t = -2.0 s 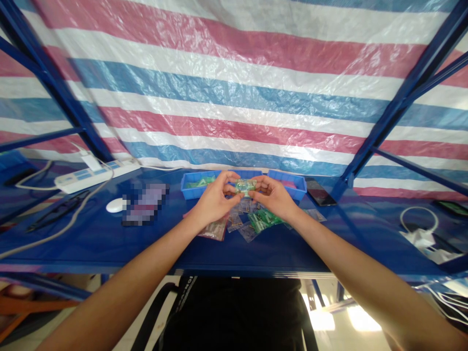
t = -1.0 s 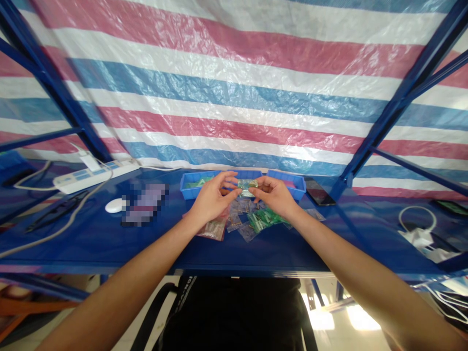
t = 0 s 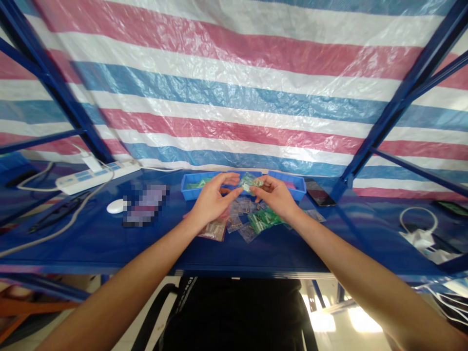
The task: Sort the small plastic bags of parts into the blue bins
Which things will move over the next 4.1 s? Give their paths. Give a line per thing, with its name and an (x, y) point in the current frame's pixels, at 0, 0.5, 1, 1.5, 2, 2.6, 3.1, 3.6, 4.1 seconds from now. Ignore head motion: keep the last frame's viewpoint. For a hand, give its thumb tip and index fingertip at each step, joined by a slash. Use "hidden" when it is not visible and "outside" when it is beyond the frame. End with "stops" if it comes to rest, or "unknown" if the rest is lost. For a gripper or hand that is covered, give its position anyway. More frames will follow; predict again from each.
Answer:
small green parts bag: (249, 182) (240, 186) (254, 182) (238, 186) (221, 174) (210, 182) (202, 182) stops
small clear parts bag: hidden hidden hidden hidden hidden (244, 208) (244, 207) (244, 203) (247, 194)
left hand: (243, 190)/(242, 179) (242, 190)/(244, 185) (246, 195)/(246, 185) (240, 194)/(245, 183) (219, 179)/(222, 176) (211, 180)/(210, 183) (235, 191)/(238, 192) (241, 197)/(245, 193) (244, 203)/(248, 187)
right hand: (250, 190)/(254, 188) (251, 187)/(251, 185) (252, 187)/(257, 185) (251, 188)/(246, 188) (251, 188)/(251, 190) (242, 213)/(241, 207) (246, 213)/(240, 205) (251, 206)/(243, 203) (248, 198)/(248, 191)

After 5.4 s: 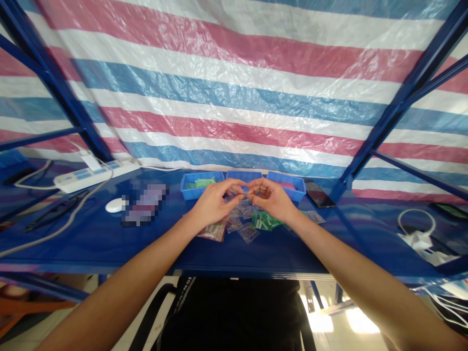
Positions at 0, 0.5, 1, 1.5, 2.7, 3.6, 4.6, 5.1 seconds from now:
small clear parts bag: (246, 192) (243, 195) (248, 188) (245, 189) (242, 187) (245, 182) hidden hidden
small clear parts bag: hidden hidden hidden hidden hidden (239, 205) (245, 195) (244, 193)
left hand: (243, 197)/(247, 186) (244, 193)/(243, 182) (245, 199)/(250, 190) (244, 190)/(246, 188) (239, 189)/(236, 184) (234, 201)/(240, 198) (244, 201)/(246, 182) (240, 201)/(246, 182)
right hand: (248, 197)/(248, 188) (246, 200)/(247, 191) (250, 194)/(250, 184) (249, 193)/(248, 193) (248, 196)/(244, 196) (245, 215)/(243, 212) (247, 200)/(248, 182) (246, 201)/(246, 187)

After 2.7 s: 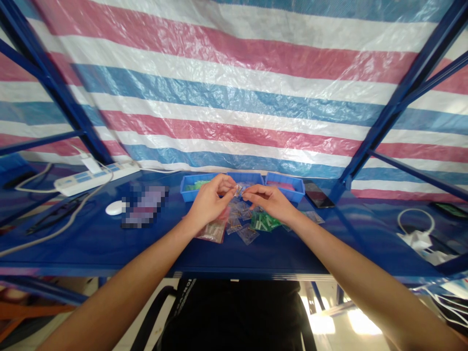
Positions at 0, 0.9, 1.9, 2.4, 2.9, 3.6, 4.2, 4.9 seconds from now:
small clear parts bag: hidden (238, 206) (244, 197) (243, 194) (240, 196) (247, 192) (246, 190) (241, 192)
left hand: (238, 191)/(235, 186) (234, 203)/(239, 200) (243, 203)/(245, 183) (239, 203)/(244, 183) (237, 205)/(245, 185) (244, 200)/(248, 195) (245, 199)/(246, 185) (242, 195)/(242, 181)
right hand: (246, 197)/(242, 198) (244, 216)/(242, 214) (246, 202)/(247, 183) (245, 202)/(244, 188) (243, 207)/(241, 195) (250, 190)/(247, 189) (249, 195)/(248, 187) (247, 197)/(246, 191)

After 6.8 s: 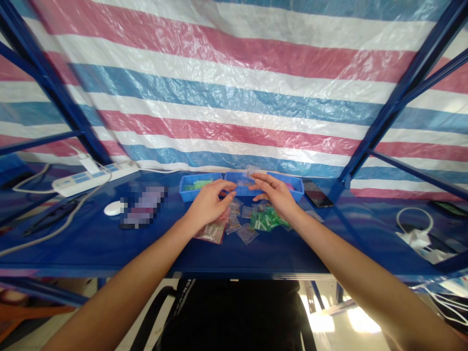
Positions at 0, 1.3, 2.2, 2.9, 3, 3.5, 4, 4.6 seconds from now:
left hand: (236, 193)/(239, 187) (242, 196)/(242, 185) (239, 195)/(241, 187) (240, 200)/(242, 186) (240, 197)/(241, 184) (239, 192)/(240, 181) (241, 194)/(241, 183) (243, 201)/(243, 184)
right hand: (255, 181)/(251, 177) (245, 200)/(244, 191) (246, 196)/(246, 189) (247, 195)/(247, 186) (247, 194)/(248, 186) (246, 197)/(246, 189) stops

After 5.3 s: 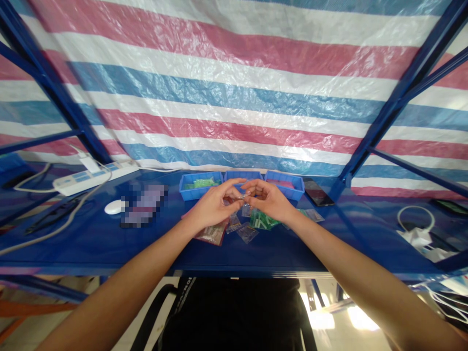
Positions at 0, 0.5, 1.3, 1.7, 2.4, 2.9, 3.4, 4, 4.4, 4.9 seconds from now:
small clear parts bag: (244, 196) (245, 192) (246, 185) (243, 185) (233, 181) hidden hidden hidden hidden hidden
small clear parts bag: hidden hidden hidden hidden (235, 205) (236, 202) (241, 192) (245, 190) (243, 194) (245, 190)
left hand: (243, 203)/(248, 182) (244, 200)/(248, 187) (243, 199)/(245, 184) (235, 188)/(237, 185) (232, 186)/(234, 182) (231, 188)/(233, 188) (240, 195)/(243, 185) (241, 199)/(246, 185) (240, 197)/(244, 183) (241, 199)/(247, 185)
right hand: (245, 202)/(243, 190) (249, 192)/(250, 184) (249, 188)/(250, 193) (249, 188)/(244, 195) (242, 199)/(242, 203) (243, 212)/(234, 211) (244, 201)/(244, 199) (245, 199)/(247, 186) stops

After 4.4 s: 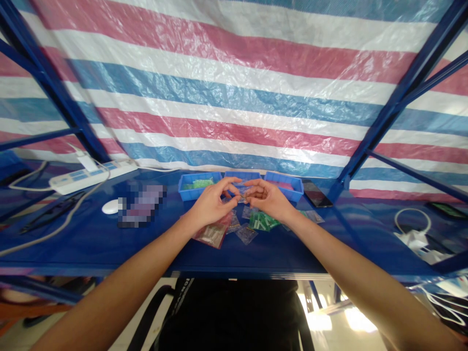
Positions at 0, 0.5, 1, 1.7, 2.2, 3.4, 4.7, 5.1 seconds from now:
small clear parts bag: (243, 195) (245, 191) (246, 193) (245, 196) (249, 196) (246, 188) stops
left hand: (239, 198)/(243, 183) (241, 200)/(246, 186) (239, 202)/(242, 188) (244, 203)/(246, 189) (245, 200)/(243, 186) (247, 203)/(245, 193) (241, 194)/(242, 186) (237, 191)/(236, 190)
right hand: (247, 203)/(246, 188) (245, 203)/(246, 189) (244, 204)/(244, 190) (245, 208)/(242, 193) (243, 205)/(243, 191) (248, 191)/(250, 190) (246, 194)/(245, 193) (252, 188)/(251, 187)

